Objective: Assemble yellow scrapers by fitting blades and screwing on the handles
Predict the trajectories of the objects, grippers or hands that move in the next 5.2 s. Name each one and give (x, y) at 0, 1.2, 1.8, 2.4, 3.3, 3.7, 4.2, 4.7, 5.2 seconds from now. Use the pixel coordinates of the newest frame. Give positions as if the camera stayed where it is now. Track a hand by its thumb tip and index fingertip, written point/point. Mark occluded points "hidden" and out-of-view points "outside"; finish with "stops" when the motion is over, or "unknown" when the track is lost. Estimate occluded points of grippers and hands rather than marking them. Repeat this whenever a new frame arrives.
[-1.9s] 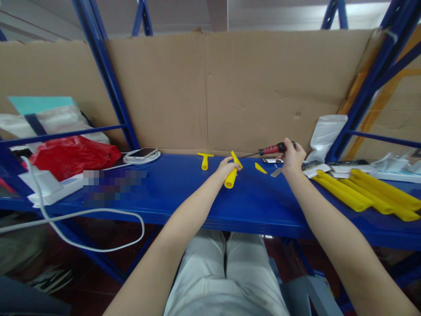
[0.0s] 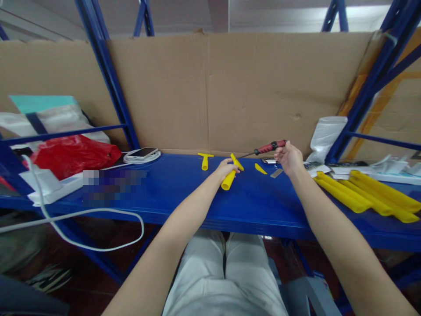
right hand: (286, 135)/(282, 144) (281, 137)/(284, 146) (279, 137)/(282, 146) (279, 137)/(281, 145) (278, 137)/(281, 147) (279, 136)/(276, 144) (273, 140)/(282, 150) (272, 141)/(273, 146) (271, 141)/(274, 148)

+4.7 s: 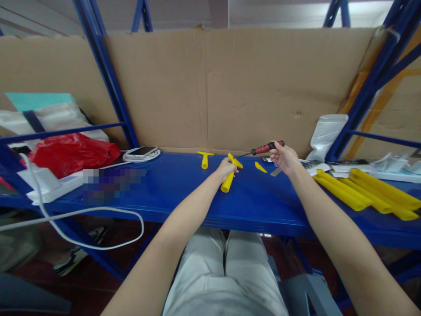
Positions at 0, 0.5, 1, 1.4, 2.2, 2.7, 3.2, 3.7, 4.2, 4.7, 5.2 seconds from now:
red and black screwdriver: (262, 149) (261, 150) (263, 151) (261, 149) (263, 157) (246, 165) (242, 169) stops
left hand: (236, 170)/(235, 160) (236, 170)/(235, 160) (237, 170)/(235, 160) (236, 170)/(235, 160) (236, 169)/(233, 158) (235, 169)/(233, 157) (237, 170)/(239, 158) (242, 170)/(244, 162) (241, 171)/(242, 161) (240, 169)/(241, 160) (242, 166)/(239, 161)
right hand: (273, 140)/(273, 144) (271, 139)/(274, 146) (272, 141)/(277, 149) (272, 138)/(273, 145) (272, 141)/(277, 148) (256, 159)/(259, 163) (249, 173)/(252, 172) (253, 171)/(252, 170) (259, 166)/(255, 167) (277, 166)/(275, 161) (266, 162)/(275, 160)

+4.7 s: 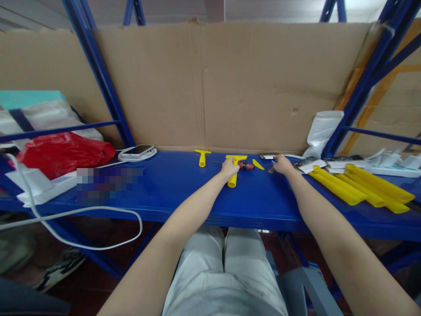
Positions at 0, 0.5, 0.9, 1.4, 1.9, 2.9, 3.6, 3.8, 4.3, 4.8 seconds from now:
yellow T-shaped scraper: (234, 171) (235, 170) (235, 170) (234, 171) (234, 171) (234, 171) (234, 171) (235, 170) (238, 168) (218, 156)
black and white packaging card: (270, 156) (265, 157) (262, 155) (247, 144) (228, 151) (233, 149) (240, 145) (240, 145) (238, 150) (244, 143)
left hand: (238, 167)/(238, 158) (240, 164)/(236, 159) (238, 161)/(233, 155) (237, 154)/(240, 155) (235, 151)/(238, 154) (227, 151)/(233, 154) (231, 154)/(234, 159) (236, 164)/(236, 166) (239, 162)/(237, 162) (217, 150)/(216, 150)
right hand: (275, 163)/(272, 158) (264, 160)/(272, 157) (263, 156)/(269, 153) (250, 147)/(254, 145) (236, 160)/(233, 153) (249, 151)/(248, 154) (247, 148)/(247, 151) (248, 148)/(248, 151) (246, 157)/(242, 156) (253, 145)/(252, 146)

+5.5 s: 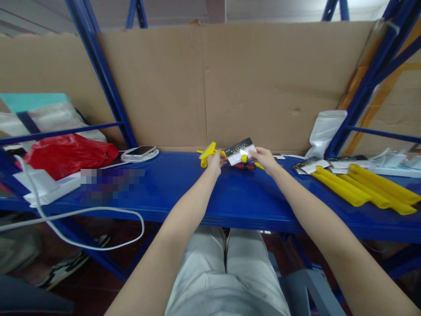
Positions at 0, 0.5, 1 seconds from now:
yellow T-shaped scraper: (222, 154) (243, 164) (249, 167)
left hand: (219, 150)/(220, 150) (235, 151)/(236, 150) (227, 145)/(234, 147)

